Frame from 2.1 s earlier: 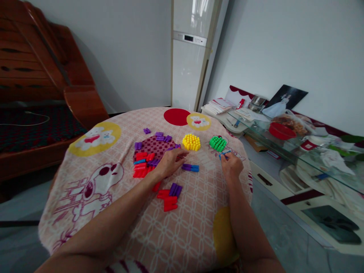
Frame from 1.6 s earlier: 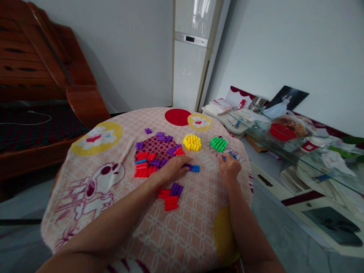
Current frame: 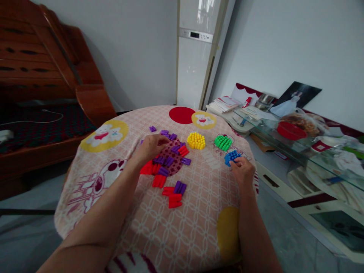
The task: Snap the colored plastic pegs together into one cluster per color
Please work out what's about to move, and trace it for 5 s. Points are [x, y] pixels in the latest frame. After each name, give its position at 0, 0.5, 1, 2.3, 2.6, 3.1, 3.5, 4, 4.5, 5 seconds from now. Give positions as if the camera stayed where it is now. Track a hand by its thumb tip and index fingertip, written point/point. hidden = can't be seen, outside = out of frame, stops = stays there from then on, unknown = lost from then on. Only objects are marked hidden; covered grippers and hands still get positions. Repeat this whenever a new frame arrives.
blue peg piece: [152, 156] [160, 152] [168, 148] [237, 167] [232, 167] hidden hidden hidden hidden hidden
purple peg piece: [152, 128] [152, 128] [152, 128] [152, 128] [152, 128] [152, 128] [152, 128] [152, 128] [162, 131] [173, 151]
purple peg piece: [164, 133] [164, 133] [164, 133] [164, 133] [164, 133] [164, 133] [164, 133] [164, 133] [164, 133] [177, 150]
purple peg piece: [173, 136] [173, 136] [173, 136] [173, 136] [173, 136] [173, 136] [173, 136] [173, 136] [173, 136] [184, 147]
left hand: [166, 146]/[169, 144] [148, 160]/[148, 159] [167, 148]/[169, 146] [191, 159]/[192, 159] [191, 159]/[192, 159] [191, 159]/[192, 161] [179, 148]/[180, 148] [135, 136]/[134, 130] [166, 134]/[165, 129] [177, 155]/[179, 153]
right hand: [231, 161]/[234, 162] [226, 160]/[226, 163] [215, 162]/[215, 165] [240, 165]/[241, 169] [233, 166]/[236, 168] [232, 166]/[235, 167] [234, 165]/[236, 170] [228, 167]/[230, 173] [224, 168]/[226, 174] [221, 168]/[223, 174]

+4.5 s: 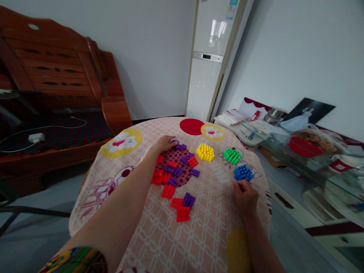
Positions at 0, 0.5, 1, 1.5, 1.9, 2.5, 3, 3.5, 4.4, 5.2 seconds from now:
purple peg piece: [173, 141] [184, 161] hidden hidden hidden hidden hidden hidden hidden hidden
purple peg piece: [157, 152] [157, 152] [158, 153] [163, 159] hidden hidden hidden hidden hidden hidden
purple peg piece: [178, 146] [188, 161] hidden hidden hidden hidden hidden hidden hidden hidden
purple peg piece: [183, 147] [194, 158] [194, 158] [191, 159] [183, 162] [182, 161] [182, 161] hidden hidden hidden
red peg piece: [160, 159] [160, 159] [160, 161] [160, 163] [159, 165] [158, 166] [158, 166] [168, 157] [191, 164] [206, 164]
red peg piece: [193, 162] [193, 162] [193, 162] [186, 170] [185, 171] [184, 170] [185, 173] stops
left hand: [177, 144]/[176, 139] [187, 165]/[189, 163] [163, 155]/[165, 147] [169, 159]/[172, 158] [158, 157]/[161, 155] [162, 168]/[164, 163] [160, 169]/[159, 165] [170, 158]/[171, 151] [192, 168]/[193, 156] [191, 161]/[192, 163]
right hand: [235, 182]/[236, 189] [232, 182]/[233, 189] [200, 171]/[197, 163] [190, 170]/[186, 163] [184, 169]/[181, 162] [188, 173]/[184, 166] [189, 174]/[185, 167] [190, 172]/[187, 166] [200, 169]/[197, 162] [205, 167]/[203, 163]

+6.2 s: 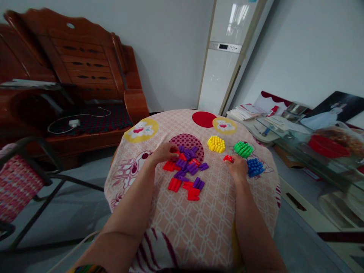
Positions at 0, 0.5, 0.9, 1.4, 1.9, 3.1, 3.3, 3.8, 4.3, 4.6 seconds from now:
red peg piece: [195, 162] [195, 162] [195, 162] hidden hidden [197, 164] [196, 162] [206, 158] [196, 152] [194, 151]
red peg piece: [176, 158] [183, 150] [200, 153] [204, 157] [208, 157] hidden hidden hidden hidden hidden
left hand: [177, 157]/[178, 155] [183, 146]/[185, 146] [200, 154]/[202, 150] [205, 156]/[201, 153] [206, 158]/[202, 156] [196, 163]/[201, 162] [195, 163]/[198, 162] [205, 161]/[204, 158] [193, 152]/[195, 149] [192, 150]/[192, 147]
right hand: [228, 160]/[229, 159] [227, 160]/[228, 161] [223, 154]/[222, 153] [201, 162]/[202, 157] [209, 158]/[209, 156] [217, 159]/[216, 162] [209, 162]/[208, 165] [209, 161]/[208, 161] [204, 171]/[205, 172] [196, 197]/[195, 193]

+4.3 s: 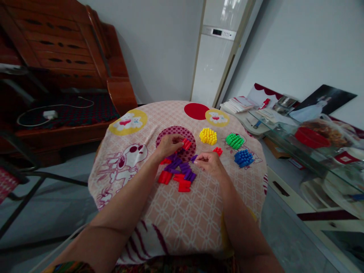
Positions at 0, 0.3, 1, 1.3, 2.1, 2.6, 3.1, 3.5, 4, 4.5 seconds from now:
red peg piece: [187, 144] [185, 143] [187, 145] [188, 146] [197, 145] [212, 148] [211, 152] hidden hidden hidden
red peg piece: [184, 186] [184, 187] [215, 156] [215, 154] [215, 156] hidden hidden hidden hidden hidden
red peg piece: [165, 177] [165, 177] [165, 177] [165, 177] [165, 177] [165, 178] [165, 178] [165, 179] [173, 161] [211, 156]
left hand: [184, 145]/[186, 141] [182, 143]/[183, 140] [184, 145]/[186, 143] [184, 145]/[186, 143] [193, 147]/[193, 145] [207, 151]/[208, 149] [201, 147]/[205, 144] [172, 167]/[172, 169] [175, 165]/[178, 159] [212, 156]/[210, 155]
right hand: [195, 163]/[196, 165] [187, 189]/[186, 186] [216, 158]/[219, 157] [218, 157]/[217, 155] [225, 147]/[224, 147] [226, 148]/[223, 154] stops

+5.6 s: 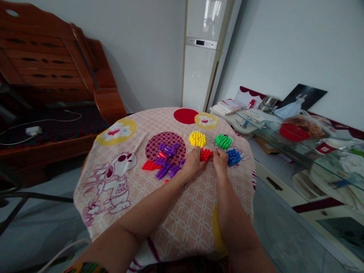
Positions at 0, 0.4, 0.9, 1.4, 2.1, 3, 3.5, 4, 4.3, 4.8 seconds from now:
red peg piece: [162, 155] [162, 155] [162, 155] [162, 155] [162, 155] [177, 156] [186, 157] [197, 159] [199, 158] hidden
red peg piece: [149, 165] [149, 165] [149, 166] [167, 143] hidden hidden hidden hidden hidden hidden
left hand: [204, 160]/[202, 155] [196, 157]/[197, 152] [146, 166]/[151, 161] [165, 144]/[166, 142] [214, 158]/[215, 155] [162, 153]/[162, 154] [186, 156]/[188, 156] [195, 161]/[197, 159] [197, 161]/[198, 159] [190, 154]/[192, 151]

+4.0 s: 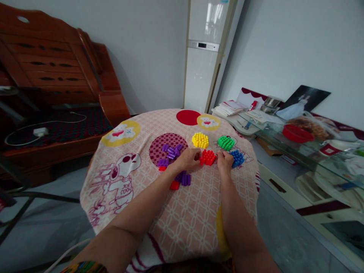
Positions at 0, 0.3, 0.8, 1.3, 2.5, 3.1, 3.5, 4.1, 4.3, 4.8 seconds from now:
red peg piece: [175, 186] [175, 186] [175, 186] [175, 186] [175, 186] [175, 186] [174, 186] [188, 166] [194, 157] [198, 155]
red peg piece: [162, 168] [162, 168] [162, 168] [162, 169] [201, 154] hidden hidden hidden hidden hidden
left hand: [199, 162]/[200, 160] [200, 162]/[201, 160] [193, 155]/[196, 152] [161, 164]/[163, 164] [196, 149]/[198, 147] [192, 150]/[196, 149] [172, 181]/[172, 182] [185, 160]/[188, 162] [190, 152]/[194, 153] [193, 155]/[196, 150]

